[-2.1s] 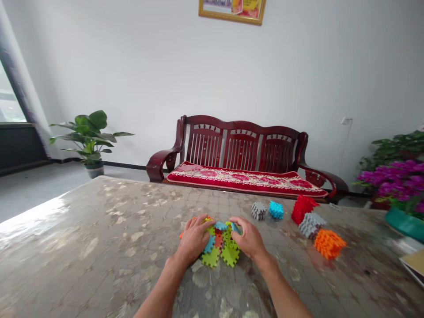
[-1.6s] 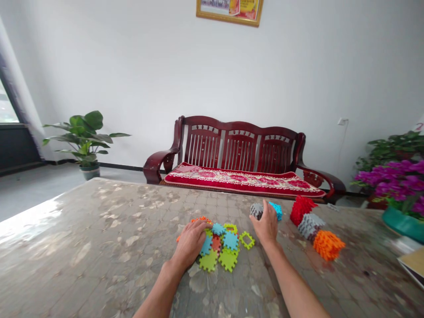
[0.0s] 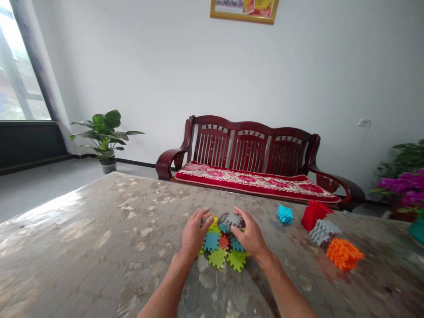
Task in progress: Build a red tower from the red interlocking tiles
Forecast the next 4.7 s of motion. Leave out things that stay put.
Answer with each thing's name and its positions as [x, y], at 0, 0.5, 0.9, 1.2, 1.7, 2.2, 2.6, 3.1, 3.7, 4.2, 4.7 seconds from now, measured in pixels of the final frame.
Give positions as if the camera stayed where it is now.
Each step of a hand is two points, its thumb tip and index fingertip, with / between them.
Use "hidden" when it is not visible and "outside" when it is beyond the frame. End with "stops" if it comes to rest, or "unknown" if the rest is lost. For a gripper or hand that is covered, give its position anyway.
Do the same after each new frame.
small stack of grey tiles: [235, 223] [227, 242] [227, 242] [227, 242] [227, 242] [227, 242] [227, 242] hidden hidden hidden hidden
stack of blue tiles: [285, 215] [285, 215] [285, 215] [285, 215] [283, 212] [282, 212] [271, 217] [221, 227] [230, 230] [231, 238] [229, 237]
left hand: [209, 218]/[210, 211] [203, 214]/[202, 210] [205, 215]/[204, 210] [207, 216]/[208, 210] [197, 214]/[197, 207] [194, 217]/[193, 210] [198, 216]/[199, 210] [226, 231]/[223, 212] [220, 232]/[224, 225] [208, 216]/[209, 221] [198, 209]/[200, 209]
right hand: [236, 227]/[234, 208] [235, 229]/[230, 217] [232, 231]/[226, 219] [237, 220]/[233, 215] [278, 218]/[289, 206] [280, 216]/[283, 207] [269, 222]/[269, 210] [229, 234]/[220, 210] [235, 224]/[231, 216] [239, 225]/[230, 217] [236, 226]/[232, 208]

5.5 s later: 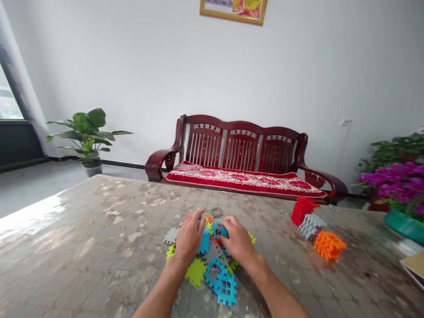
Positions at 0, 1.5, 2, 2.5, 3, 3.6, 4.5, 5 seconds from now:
left hand: [202, 218]/[204, 212] [211, 236]/[221, 234] [207, 223]/[214, 217] [198, 224]/[196, 215] [181, 215]/[184, 212] [182, 218]/[186, 215] [184, 220]/[187, 218] [184, 220]/[188, 219]
right hand: [222, 235]/[217, 227] [246, 220]/[242, 219] [258, 216]/[253, 215] [250, 217]/[244, 214] [266, 227]/[262, 225] [320, 239]/[345, 235] [316, 245]/[341, 242] [314, 249]/[327, 248]

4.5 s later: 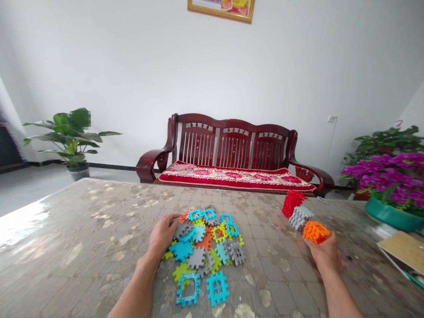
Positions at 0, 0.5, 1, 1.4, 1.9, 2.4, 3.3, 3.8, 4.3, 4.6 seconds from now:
stack of orange tiles: [316, 232] [311, 233] [271, 225] [225, 223] [209, 231] [210, 232] [210, 231] [204, 233] [212, 234] [217, 234]
left hand: [177, 220]/[181, 218] [178, 219]/[182, 218] [190, 215]/[190, 210] [230, 247]/[220, 204] [203, 217]/[203, 206] [189, 219]/[195, 206] [192, 207]/[192, 202] [192, 210]/[194, 208] [201, 214]/[206, 209] [208, 223]/[209, 214]
right hand: [305, 234]/[327, 230] [303, 239]/[314, 237] [265, 234]/[270, 224] [229, 236]/[227, 219] [221, 226]/[216, 218] [226, 222]/[221, 212] [230, 226]/[223, 210] [216, 238]/[211, 225] [233, 220]/[228, 214] [233, 225]/[228, 209]

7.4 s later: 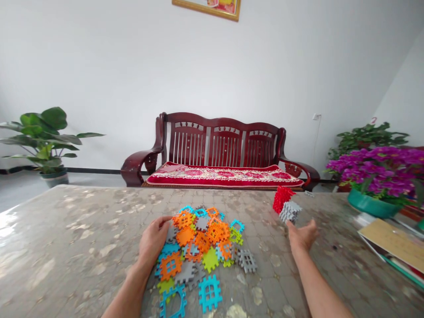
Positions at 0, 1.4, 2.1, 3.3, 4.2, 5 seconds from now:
large stack of grey tiles: [290, 212] [256, 214] [203, 218] [199, 222] [206, 223] [206, 223]
left hand: [168, 223]/[172, 220] [183, 217]/[186, 212] [195, 220]/[195, 210] [179, 211]/[180, 205] [200, 230]/[200, 211] [174, 219]/[172, 211]
right hand: [288, 219]/[310, 219] [251, 222]/[259, 208] [218, 225]/[217, 208] [226, 217]/[222, 205] [233, 214]/[229, 205] [273, 208]/[296, 202]

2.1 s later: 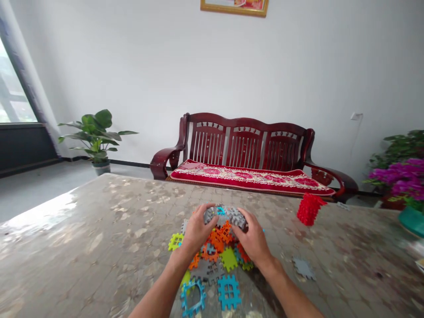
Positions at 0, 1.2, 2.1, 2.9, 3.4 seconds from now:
left hand: [215, 217]/[215, 207] [201, 206]/[201, 201] [220, 227]/[220, 209] [196, 214]/[193, 206] [195, 215]/[192, 207]
right hand: [238, 226]/[237, 209] [246, 219]/[242, 205] [253, 216]/[249, 207] [297, 216]/[326, 212] [298, 217]/[320, 209]

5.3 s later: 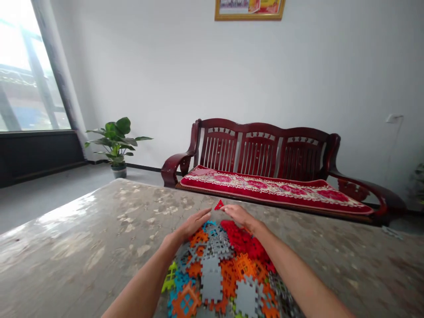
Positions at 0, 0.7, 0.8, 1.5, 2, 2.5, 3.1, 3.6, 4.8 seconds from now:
stack of red tiles: hidden [248, 247] [248, 247] [242, 242] [240, 257] [237, 248] [251, 251] [245, 244] [259, 278]
pile of mixed-colour tiles: [222, 269] [230, 286] [231, 288] [229, 291] [224, 289] [228, 291] [223, 290] [223, 284] [230, 304]
left hand: [210, 213]/[212, 208] [220, 242]/[218, 219] [232, 252]/[229, 221] [215, 232]/[223, 225] [214, 276]/[216, 245] [216, 307]/[225, 265] [219, 247]/[230, 242] [197, 245]/[189, 230] [237, 240]/[244, 226]

